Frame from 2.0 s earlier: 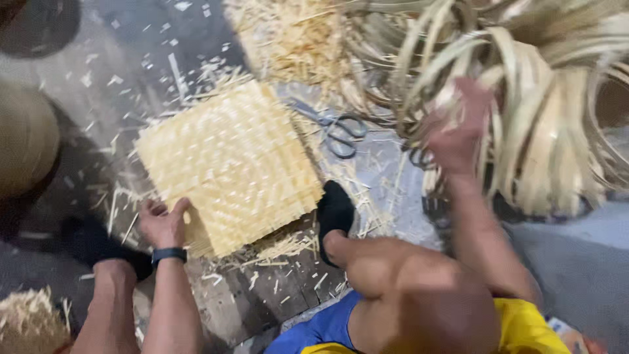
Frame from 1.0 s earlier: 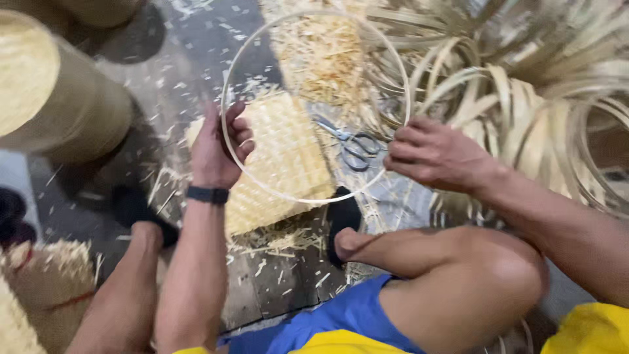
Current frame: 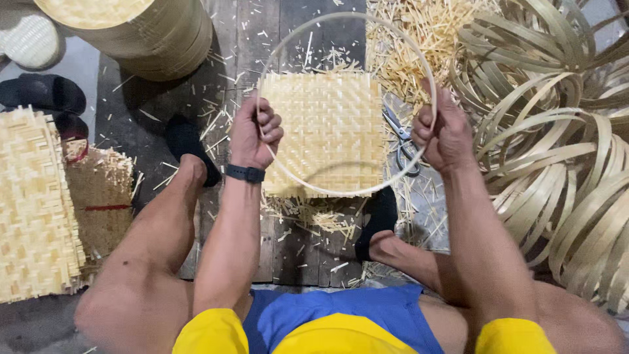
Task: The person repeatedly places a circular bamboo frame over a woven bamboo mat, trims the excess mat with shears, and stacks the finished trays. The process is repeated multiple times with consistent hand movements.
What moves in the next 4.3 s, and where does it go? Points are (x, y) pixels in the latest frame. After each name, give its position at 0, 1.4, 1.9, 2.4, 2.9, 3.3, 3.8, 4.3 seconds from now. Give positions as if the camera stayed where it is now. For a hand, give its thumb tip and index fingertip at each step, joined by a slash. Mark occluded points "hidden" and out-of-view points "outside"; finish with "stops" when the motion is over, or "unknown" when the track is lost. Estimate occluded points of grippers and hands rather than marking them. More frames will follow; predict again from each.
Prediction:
circular bamboo hoop: (346, 103) (303, 123) (309, 130) (307, 131) (316, 119) (312, 119) (310, 128) (312, 136)
woven bamboo mat: (322, 134) (322, 134) (322, 134) (322, 134) (312, 114) (310, 112) (310, 124) (313, 133)
left hand: (255, 94)/(263, 109) (250, 135)/(244, 127) (256, 141)/(250, 135) (254, 139)/(251, 136) (305, 76)/(304, 69) (303, 69)/(303, 72) (305, 80)/(299, 90) (303, 82)/(297, 94)
right hand: (445, 92)/(422, 86) (353, 120)/(357, 116) (358, 123)/(361, 120) (355, 123)/(358, 122) (288, 177)/(288, 142) (312, 102)/(313, 92) (331, 66)/(335, 73) (342, 82)/(341, 97)

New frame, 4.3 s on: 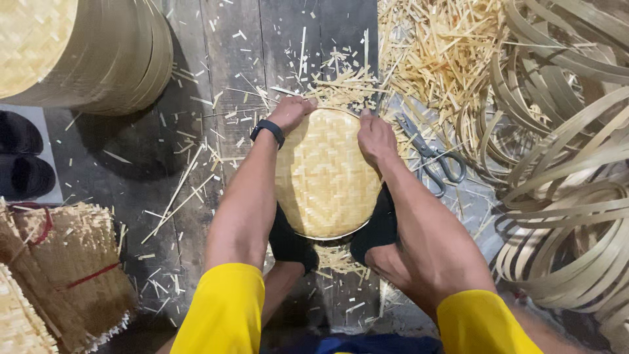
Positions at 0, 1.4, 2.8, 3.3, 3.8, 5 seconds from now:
circular bamboo hoop: (328, 173) (330, 174) (329, 174) (330, 181) (331, 189) (324, 168)
woven bamboo mat: (328, 173) (325, 176) (328, 165) (330, 178) (333, 189) (325, 168)
round wooden mold: hidden hidden (326, 168) (327, 180) (330, 187) (324, 166)
metal shears: (430, 157) (430, 157) (430, 157) (430, 157) (430, 157) (400, 173)
left hand: (315, 102)/(308, 115) (266, 130)/(271, 143) (217, 150)/(247, 149) (313, 183)/(276, 165) (313, 191)/(283, 167) (348, 200)/(358, 161)
right hand: (365, 109)/(363, 122) (280, 121)/(296, 116) (419, 136)/(395, 142) (340, 173)/(352, 136) (353, 177)/(362, 150) (395, 182)/(411, 179)

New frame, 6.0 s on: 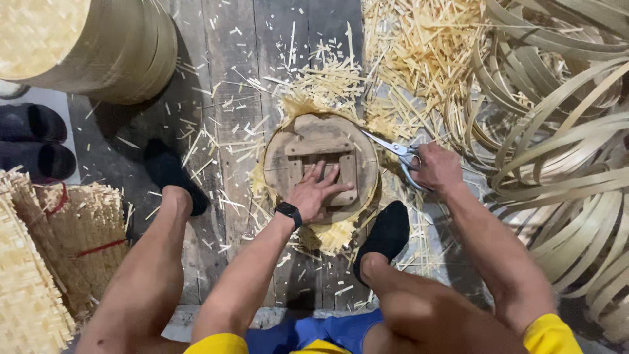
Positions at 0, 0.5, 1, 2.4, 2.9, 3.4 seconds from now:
circular bamboo hoop: (321, 169) (321, 171) (321, 176) (318, 181) stops
woven bamboo mat: (320, 169) (320, 171) (321, 175) (316, 180) stops
round wooden mold: (321, 167) (321, 170) (321, 174) (318, 181) stops
metal shears: (403, 154) (400, 151) (395, 150) (396, 157) stops
left hand: (319, 216)/(351, 185) (348, 210)/(333, 165) (339, 218)/(340, 175) (342, 209)/(335, 171) (331, 224)/(343, 184) (349, 194)/(312, 170)
right hand: (404, 162)/(418, 151) (401, 163)/(415, 148) (396, 161)/(410, 146) (399, 168)/(413, 152) (396, 165)/(407, 151) (391, 165)/(406, 154)

